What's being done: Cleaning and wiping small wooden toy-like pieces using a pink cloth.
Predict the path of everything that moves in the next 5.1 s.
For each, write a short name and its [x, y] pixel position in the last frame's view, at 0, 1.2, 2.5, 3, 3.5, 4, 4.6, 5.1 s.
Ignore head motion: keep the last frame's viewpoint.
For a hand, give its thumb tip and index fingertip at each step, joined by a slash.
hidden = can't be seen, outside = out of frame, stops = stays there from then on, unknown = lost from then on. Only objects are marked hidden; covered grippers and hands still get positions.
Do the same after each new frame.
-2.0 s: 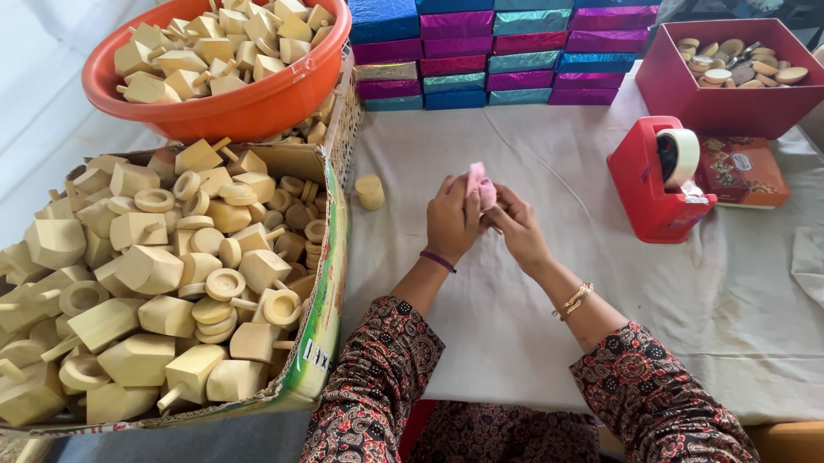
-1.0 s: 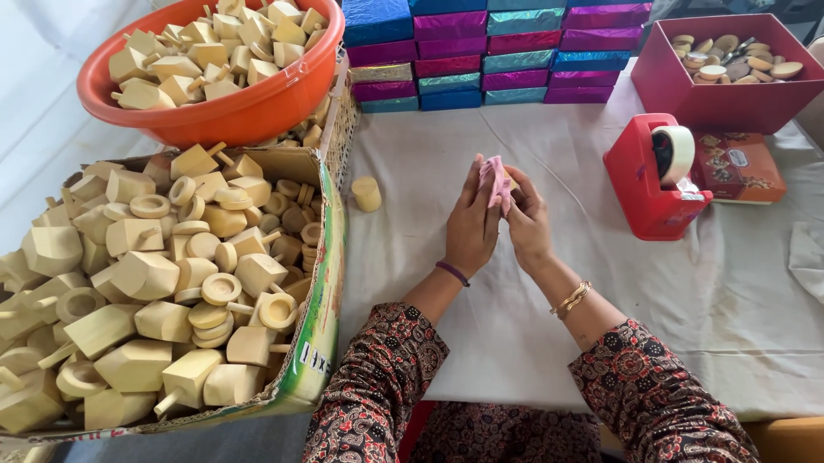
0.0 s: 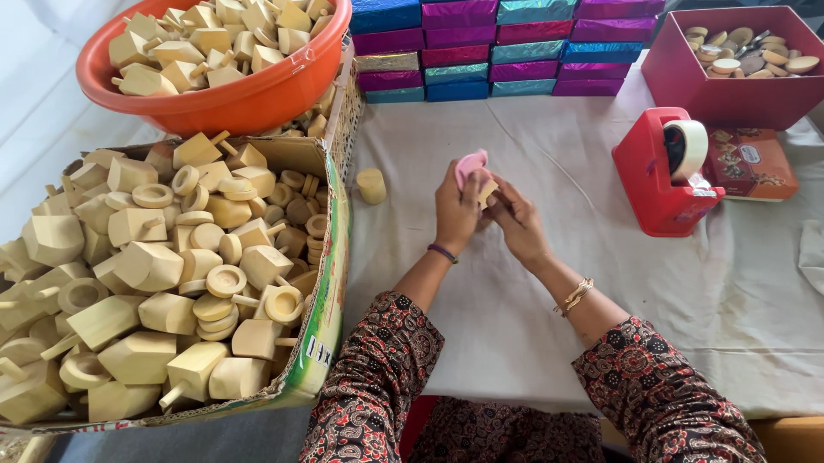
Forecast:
pink cloth: [471, 167] [469, 175] [494, 186] [475, 178] [501, 180] [518, 177] [497, 177] [480, 173]
wooden spinning top: [487, 192] [485, 181] [502, 203] [497, 194] [518, 185] [513, 188] [507, 192] [495, 191]
left hand: [479, 173]/[480, 157] [457, 172]/[486, 174] [501, 188]/[501, 168] [473, 176]/[475, 198] [503, 188]/[505, 170] [513, 193]/[508, 159] [495, 174]/[503, 170] [477, 171]/[495, 171]
right hand: [490, 198]/[485, 173] [495, 195]/[493, 205] [513, 187]/[505, 203] [489, 202]/[504, 182] [510, 197]/[509, 167] [526, 195]/[500, 205] [514, 205]/[515, 172] [511, 190]/[498, 166]

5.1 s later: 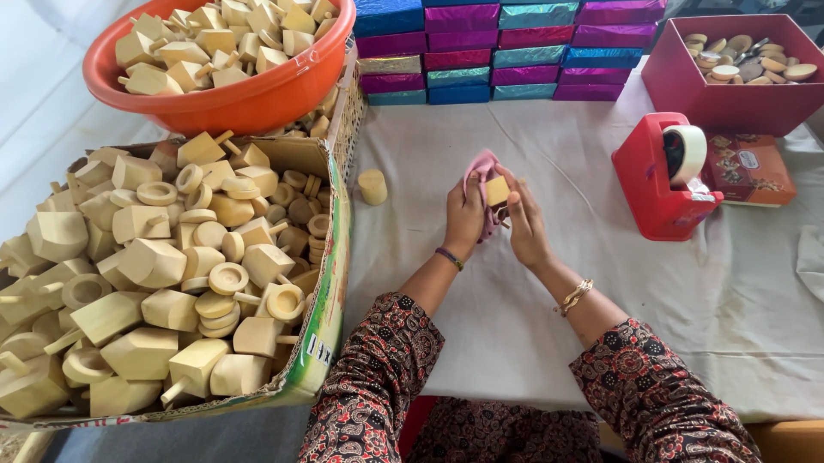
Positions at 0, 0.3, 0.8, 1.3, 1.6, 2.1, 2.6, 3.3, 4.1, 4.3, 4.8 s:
pink cloth: [480, 174] [501, 204] [500, 191] [469, 228] [463, 210] [451, 176] [474, 186] [478, 169] [460, 177] [474, 173] [473, 175]
wooden spinning top: [496, 192] [511, 182] [495, 190] [480, 197] [491, 197] [489, 196] [482, 198] [500, 188] [476, 200] [480, 195] [485, 197]
left hand: [478, 172]/[495, 172] [482, 185]/[493, 166] [498, 192]/[496, 189] [463, 170]/[468, 187] [483, 179]/[488, 182] [429, 163]/[435, 153] [459, 178]/[464, 196] [471, 165]/[486, 182] [464, 169]/[459, 188] [461, 173]/[471, 186] [483, 177]/[485, 173]
right hand: [512, 191]/[499, 167] [518, 182]/[515, 163] [491, 199]/[480, 191] [483, 214]/[482, 182] [489, 214]/[493, 180] [490, 200]/[495, 188] [479, 211]/[489, 184] [504, 190]/[504, 180] [477, 217]/[481, 191] [482, 214]/[484, 179] [483, 214]/[487, 176]

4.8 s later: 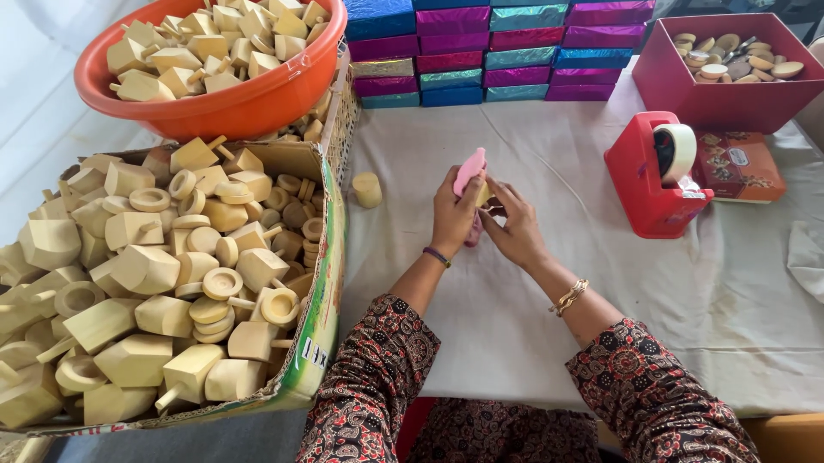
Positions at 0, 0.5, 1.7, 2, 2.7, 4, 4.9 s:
pink cloth: [470, 172] [493, 186] [463, 183] [471, 174] [480, 189] [453, 191] [459, 203]
wooden spinning top: [483, 194] hidden [478, 181] [483, 187] hidden [464, 196] [470, 191]
left hand: [480, 174]/[482, 170] [506, 202]/[502, 171] [448, 171]/[475, 167] [478, 178]/[463, 153] [471, 180]/[476, 187] [430, 157]/[449, 184] [441, 163]/[469, 179]
right hand: [480, 212]/[484, 173] [495, 212]/[490, 219] [486, 202]/[482, 213] [486, 208]/[480, 216] [472, 213]/[463, 222] [473, 210]/[472, 226] [477, 208]/[477, 219]

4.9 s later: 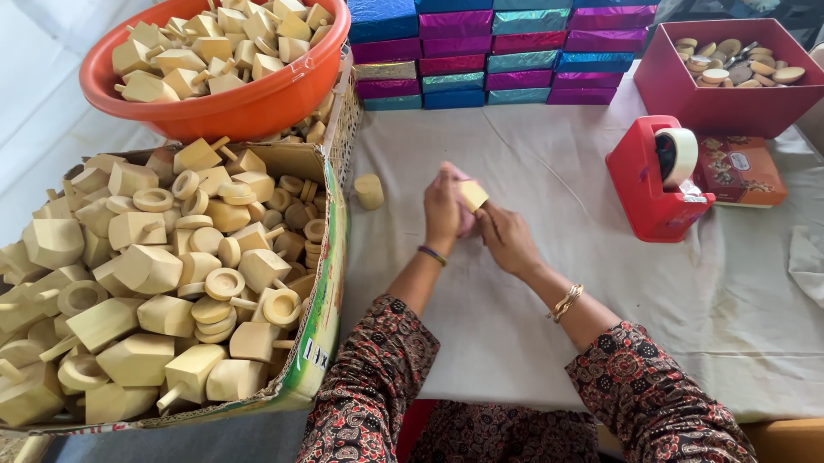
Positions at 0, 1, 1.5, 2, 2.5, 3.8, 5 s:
pink cloth: [461, 206] [483, 211] [463, 182] [459, 176] [475, 181] [455, 186] [483, 198]
wooden spinning top: [472, 194] [483, 182] [476, 197] [466, 197] [481, 195] [473, 200] [493, 226]
left hand: [443, 166]/[471, 183] [502, 183]/[496, 193] [457, 172]/[471, 185] [442, 166]/[466, 173] [471, 179]/[477, 173] [468, 170]/[461, 185] [469, 177]/[484, 201]
right hand: [480, 211]/[479, 222] [497, 213]/[496, 214] [481, 215]/[477, 225] [473, 221]/[479, 226] [484, 215]/[482, 218] [483, 220]/[483, 216] [510, 197]/[492, 213]

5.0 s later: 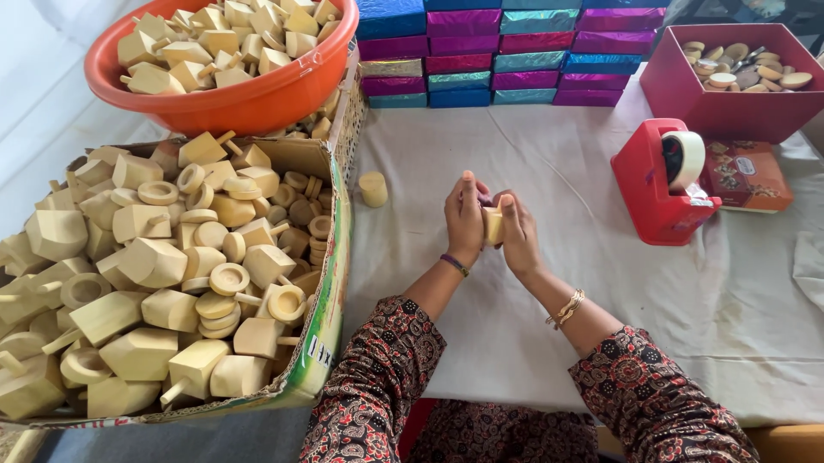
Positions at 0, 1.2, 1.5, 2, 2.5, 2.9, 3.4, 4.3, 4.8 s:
pink cloth: [484, 197] [497, 199] [465, 183] [510, 177] [490, 188] [516, 193] [484, 202] [482, 194] [514, 192]
wooden spinning top: [493, 225] [507, 215] [490, 208] [508, 201] [504, 204] [525, 191] [507, 195] [500, 198] [491, 201]
left hand: [470, 176]/[485, 200] [478, 171]/[511, 209] [446, 164]/[479, 175] [509, 193]/[505, 169] [485, 175]/[501, 202] [505, 210]/[507, 167] [478, 180]/[490, 209] [476, 178]/[485, 195] [518, 202]/[517, 174]
right hand: [511, 196]/[493, 212] [508, 219]/[513, 199] [482, 223]/[492, 192] [512, 192]/[493, 196] [497, 203]/[505, 195] [533, 177]/[520, 186] [503, 196]/[504, 184] [485, 208]/[491, 192] [506, 210]/[497, 205]

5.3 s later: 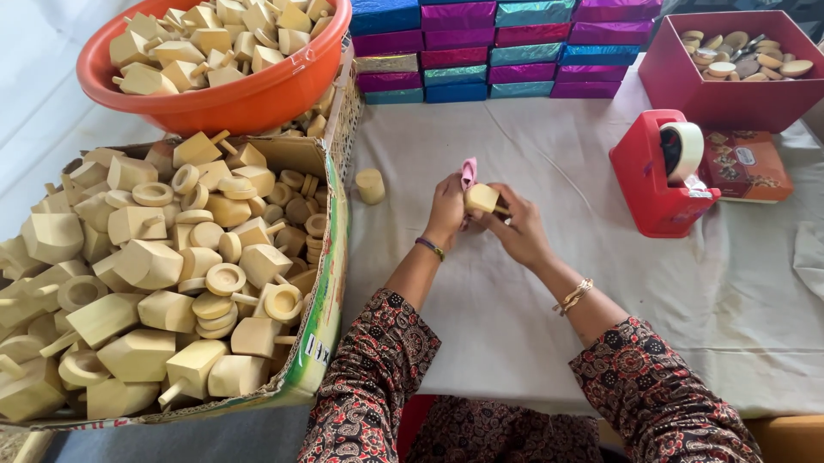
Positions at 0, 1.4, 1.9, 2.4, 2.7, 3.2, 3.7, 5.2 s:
pink cloth: [469, 174] [484, 184] [485, 183] [493, 186] [452, 166] [447, 167] [391, 169] [387, 200]
wooden spinning top: [482, 199] [526, 194] [526, 194] [526, 194] [526, 194] [526, 194] [526, 194] [518, 201]
wooden spinning top: [474, 224] hidden hidden hidden [474, 187] [468, 199] [484, 207] [497, 204]
left hand: [457, 170]/[473, 186] [488, 180]/[478, 173] [491, 179]/[481, 168] [495, 186]/[488, 173] [446, 166]/[457, 159] [447, 163]/[458, 168] [401, 171]/[393, 169] [501, 219]/[503, 189]
right hand: [475, 213]/[481, 193] [498, 205]/[500, 202] [498, 204]/[493, 199] [502, 207]/[495, 207] [491, 211]/[483, 213] [478, 220]/[477, 229] [475, 233]/[502, 245] [515, 219]/[530, 214]

